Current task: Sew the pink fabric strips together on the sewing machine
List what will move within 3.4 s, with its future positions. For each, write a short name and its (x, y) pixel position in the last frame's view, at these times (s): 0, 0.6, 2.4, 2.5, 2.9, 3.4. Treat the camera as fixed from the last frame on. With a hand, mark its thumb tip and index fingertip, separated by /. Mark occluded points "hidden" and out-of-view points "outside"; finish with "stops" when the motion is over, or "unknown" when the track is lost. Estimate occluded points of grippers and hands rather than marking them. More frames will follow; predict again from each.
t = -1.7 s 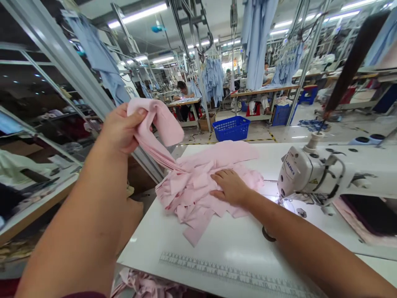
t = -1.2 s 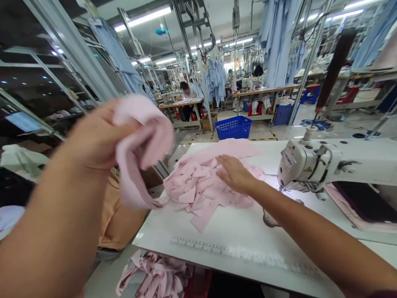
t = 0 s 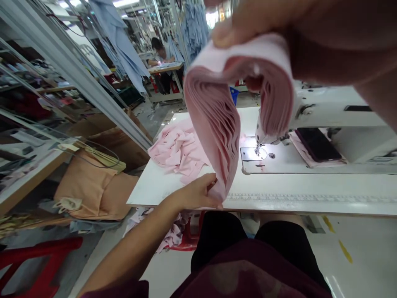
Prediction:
stack of long pink fabric strips: (217, 120) (250, 167) (233, 194) stops
loose heap of pink fabric strips: (183, 153) (183, 153) hidden (251, 135) (240, 138) (228, 142)
left hand: (221, 207)/(220, 184) (175, 189)/(176, 182) unknown

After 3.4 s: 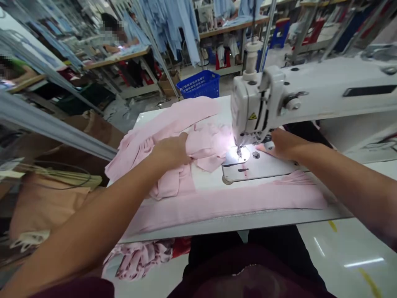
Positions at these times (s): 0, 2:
loose heap of pink fabric strips: (197, 151) (160, 177)
left hand: (192, 157)/(186, 139) (191, 152)/(181, 132)
right hand: (252, 143)/(254, 144) (194, 180)/(192, 178)

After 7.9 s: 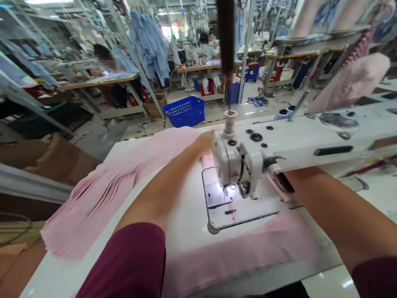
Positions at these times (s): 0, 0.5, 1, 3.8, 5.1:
stack of long pink fabric strips: (233, 258) (233, 258) (233, 258) (200, 277) (207, 291)

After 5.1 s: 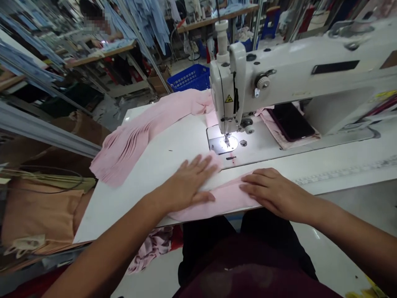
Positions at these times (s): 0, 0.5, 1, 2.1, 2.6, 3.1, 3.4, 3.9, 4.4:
single pink fabric strip: hidden hidden (207, 165) (224, 170) (226, 165) (221, 165) (212, 157) (221, 157) (220, 156)
left hand: (216, 197)/(218, 165) (217, 167)/(216, 163) (213, 155)/(210, 161) (235, 161)/(232, 173) (228, 166)/(231, 168) (210, 172)/(213, 160) (199, 154)/(198, 158) (227, 152)/(221, 155) (221, 149)/(217, 152)
right hand: (254, 195)/(239, 192) (246, 196)/(235, 191) (258, 206)/(245, 199) (239, 169)/(232, 164) (235, 164)/(231, 146) (236, 156)/(238, 143) (228, 153)/(229, 143) (228, 151)/(231, 141) (228, 154)/(230, 144)

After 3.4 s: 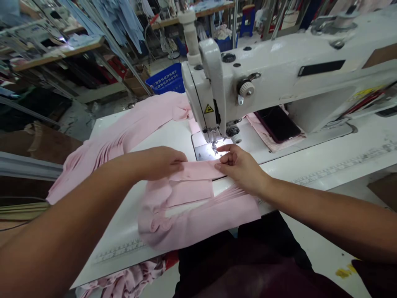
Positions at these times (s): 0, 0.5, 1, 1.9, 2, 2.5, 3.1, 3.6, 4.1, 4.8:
single pink fabric strip: (198, 171) (209, 170) (208, 169) (208, 167) (208, 167) (207, 168) (207, 161) (207, 159) (211, 159) (212, 157)
left hand: (184, 169)/(184, 173) (215, 165)/(209, 167) (208, 161)/(204, 165) (209, 155)/(209, 162) (208, 156)/(208, 162) (208, 158)/(211, 162) (207, 150)/(205, 151) (207, 151)/(201, 154) unknown
right hand: (216, 165)/(217, 152) (216, 162)/(218, 149) (217, 165)/(218, 153) (218, 162)/(220, 148) (218, 162)/(219, 148) (220, 165)/(217, 167) (217, 174)/(218, 168) (218, 168)/(217, 168) (217, 167)/(212, 163) (232, 154)/(222, 157)

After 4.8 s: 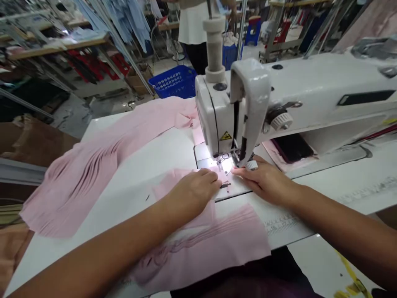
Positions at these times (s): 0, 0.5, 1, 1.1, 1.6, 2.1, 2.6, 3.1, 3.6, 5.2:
single pink fabric strip: (217, 174) (219, 171) (220, 169) (220, 169) (221, 168) (219, 169) (217, 167) (203, 160) (198, 147) (109, 183)
left hand: (210, 184)/(215, 188) (211, 180)/(214, 186) (217, 175)/(217, 178) (220, 176)/(217, 178) (221, 172)/(214, 179) (213, 177)/(216, 183) (209, 180)/(217, 182) unknown
right hand: (240, 174)/(228, 176) (240, 178)/(224, 179) (226, 173)/(227, 176) (227, 173)/(228, 177) (230, 171)/(228, 176) (234, 176)/(226, 180) (227, 185)/(226, 181) (225, 178)/(225, 175) (227, 178)/(225, 174) (240, 277)/(221, 256)

